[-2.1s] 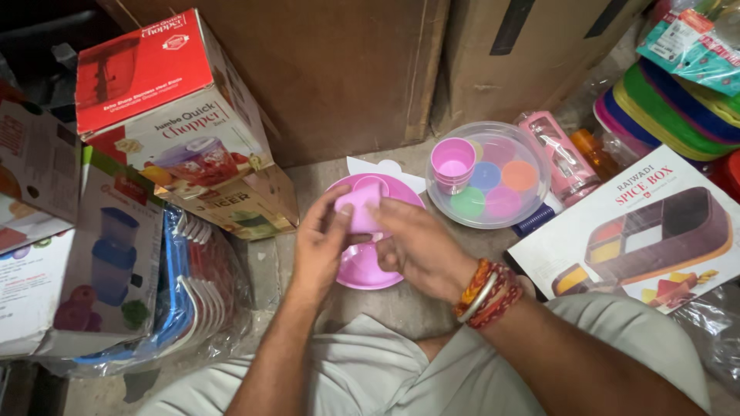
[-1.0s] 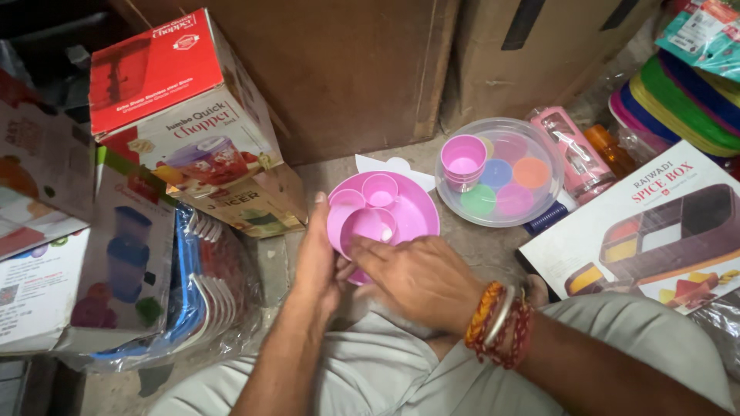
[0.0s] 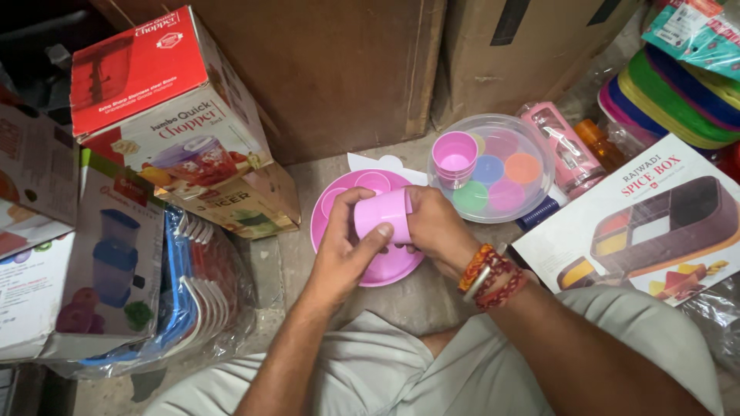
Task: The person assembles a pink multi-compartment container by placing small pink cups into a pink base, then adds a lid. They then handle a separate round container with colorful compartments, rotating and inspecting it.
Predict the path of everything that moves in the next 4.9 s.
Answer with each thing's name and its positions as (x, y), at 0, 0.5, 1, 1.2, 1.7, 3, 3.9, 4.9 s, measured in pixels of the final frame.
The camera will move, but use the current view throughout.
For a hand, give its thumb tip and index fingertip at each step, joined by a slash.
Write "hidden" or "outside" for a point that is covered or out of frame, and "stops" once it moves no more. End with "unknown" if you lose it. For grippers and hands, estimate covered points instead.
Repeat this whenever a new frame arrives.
small pink cup: (383, 217) (373, 210) (363, 225) (357, 228) (388, 215) (407, 151) (449, 146) (456, 148)
small pink cup: (333, 202) (333, 202) (333, 202) (333, 202) (333, 202) (333, 202) (340, 206) (349, 211)
left hand: (382, 230)/(370, 198) (357, 208)/(349, 189) (345, 208)/(361, 212) (323, 204)/(349, 209) (375, 219)/(389, 226) (307, 193)/(326, 192) (337, 234)/(338, 208) (360, 211)/(349, 187)
right hand: (383, 220)/(379, 212) (379, 205)/(377, 180) (365, 246)/(364, 204) (356, 257)/(347, 212) (395, 189)/(392, 206) (415, 180)/(417, 169) (437, 167)/(436, 154) (373, 232)/(375, 218)

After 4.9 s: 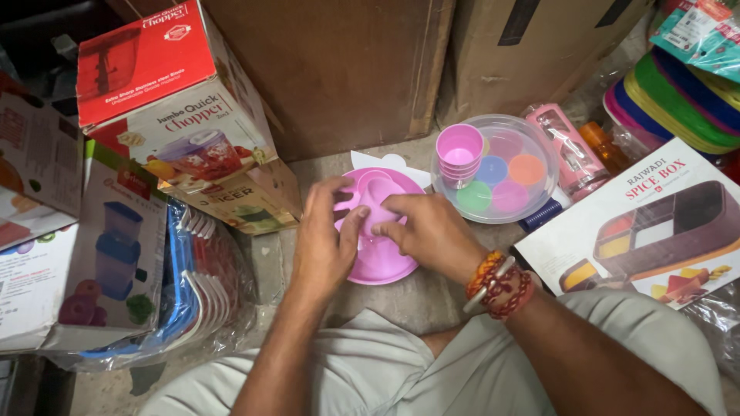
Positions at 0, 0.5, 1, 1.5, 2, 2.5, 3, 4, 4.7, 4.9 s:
small pink cup: (354, 208) (345, 228) (359, 221) (364, 212) (361, 224) (383, 229) (390, 223) (378, 198) (461, 127) (459, 139)
left hand: (363, 209)/(352, 184) (307, 192)/(337, 208) (331, 191)/(357, 219) (342, 192)/(364, 201) (334, 194)/(360, 213) (362, 205)/(380, 213) (369, 209)/(385, 215) (376, 214)/(366, 177) (335, 206)/(341, 199) (341, 206)/(347, 205)
right hand: (376, 230)/(378, 216) (353, 255)/(353, 246) (365, 241)/(360, 232) (362, 244)/(353, 235) (364, 227)/(377, 235) (386, 222)/(387, 210) (396, 209)/(402, 202) (381, 197)/(365, 207) (468, 160)/(454, 143) (464, 164)/(457, 150)

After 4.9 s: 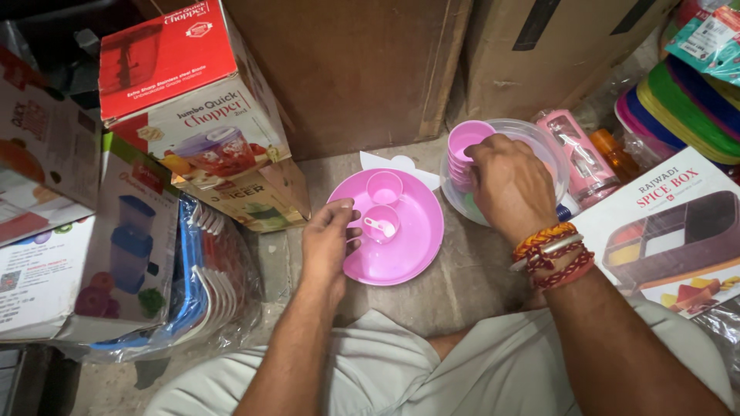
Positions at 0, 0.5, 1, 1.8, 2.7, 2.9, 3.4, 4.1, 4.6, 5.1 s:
small pink cup: (384, 188) (383, 187) (389, 188) (365, 199) (368, 220) (366, 216) (379, 237) (372, 231) (385, 219) (390, 220)
left hand: (348, 207)/(354, 205) (354, 211)/(359, 212) (352, 213)/(355, 208) (348, 200)/(354, 177) (341, 193)/(373, 210) (335, 192)/(370, 204) (356, 198)/(383, 245) (350, 198)/(372, 224) (369, 222)/(382, 200) (370, 218)/(384, 202)
right hand: (474, 167)/(467, 153) (412, 207)/(392, 187) (413, 200)/(398, 186) (370, 227)/(364, 226) (374, 227)/(378, 205) (379, 213)/(377, 186) (387, 225)/(391, 216) (377, 221)/(388, 206) (389, 212)/(399, 202) (393, 213)/(403, 203)

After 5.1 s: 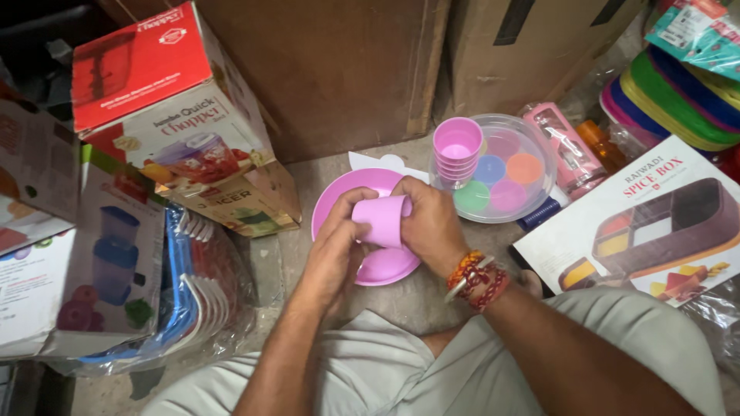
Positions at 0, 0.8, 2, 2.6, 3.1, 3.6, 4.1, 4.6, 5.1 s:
small pink cup: (380, 220) (358, 202) (435, 118) (455, 134) stops
small pink cup: hidden hidden (373, 227) (373, 227) (368, 228) (354, 214) (359, 222) (333, 216) (351, 212)
small white spoon: hidden hidden (369, 228) (369, 228) (369, 228) (348, 215) (364, 224) (379, 232) hidden
left hand: (360, 219)/(373, 202) (339, 196)/(352, 181) (321, 196)/(354, 205) (332, 205)/(348, 211) (328, 209)/(341, 214) (320, 206)/(338, 205) (342, 201)/(340, 200) (294, 202)/(320, 196) (338, 207)/(351, 189)
right hand: (383, 212)/(393, 202) (366, 216)/(363, 207) (433, 158)/(437, 138) (463, 158)/(458, 137) (387, 246)/(375, 231) (374, 237)/(365, 231) (388, 205)/(373, 210) (393, 226)/(385, 215) (360, 241)/(352, 232)

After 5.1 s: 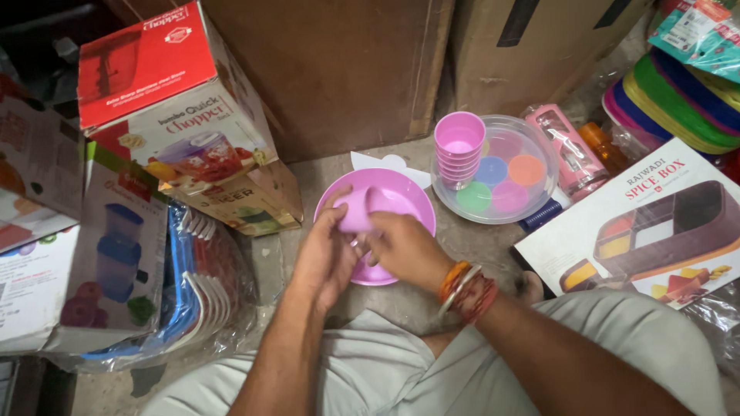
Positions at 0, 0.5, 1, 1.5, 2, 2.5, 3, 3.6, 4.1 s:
small pink cup: (353, 211) (367, 216) (359, 234) (321, 215) (338, 222) (334, 226) (327, 222) (324, 221) (352, 201)
left hand: (340, 207)/(353, 189) (352, 212)/(358, 204) (334, 199)/(348, 226) (297, 190)/(324, 209) (310, 194)/(343, 202) (300, 194)/(335, 190) (297, 194)/(330, 186) (294, 193)/(326, 188) (331, 197)/(358, 192)
right hand: (362, 240)/(354, 231) (367, 233)/(358, 235) (376, 262)/(350, 237) (380, 219)/(356, 187) (362, 265)/(341, 205) (343, 276)/(331, 238) (350, 266)/(326, 216) (350, 266)/(342, 221) (359, 232)/(355, 228)

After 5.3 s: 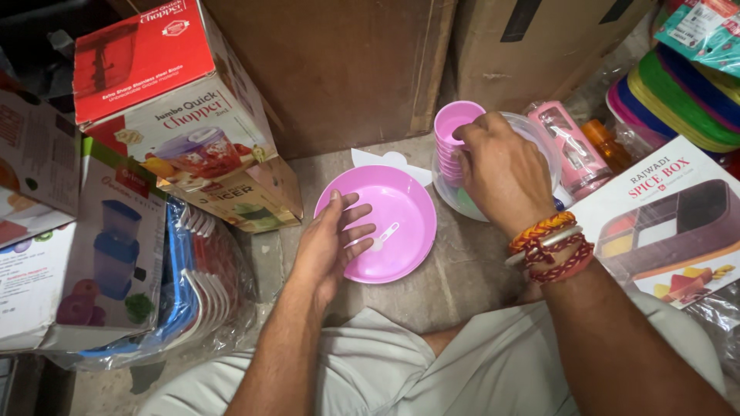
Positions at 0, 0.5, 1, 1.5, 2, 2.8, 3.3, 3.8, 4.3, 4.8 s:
small white spoon: (385, 236) (385, 236) (381, 243) (373, 228) (354, 213) (343, 203) (357, 214) (376, 198) (375, 185) (467, 117)
left hand: (334, 192)/(358, 197) (320, 195)/(340, 198) (328, 199)/(343, 199) (344, 207)/(346, 203) (351, 207)/(359, 197) (335, 192)/(347, 175) (350, 200)/(361, 192) (376, 210)/(385, 206) (380, 214)/(384, 228) (306, 208)/(307, 207)
right hand: (460, 153)/(459, 136) (398, 202)/(390, 195) (397, 238)/(399, 240) (391, 233)/(388, 228) (378, 211)/(378, 207) (359, 231)/(348, 186) (370, 203)/(368, 192) (391, 185)/(387, 178) (385, 184)/(386, 190) (474, 122)/(481, 108)

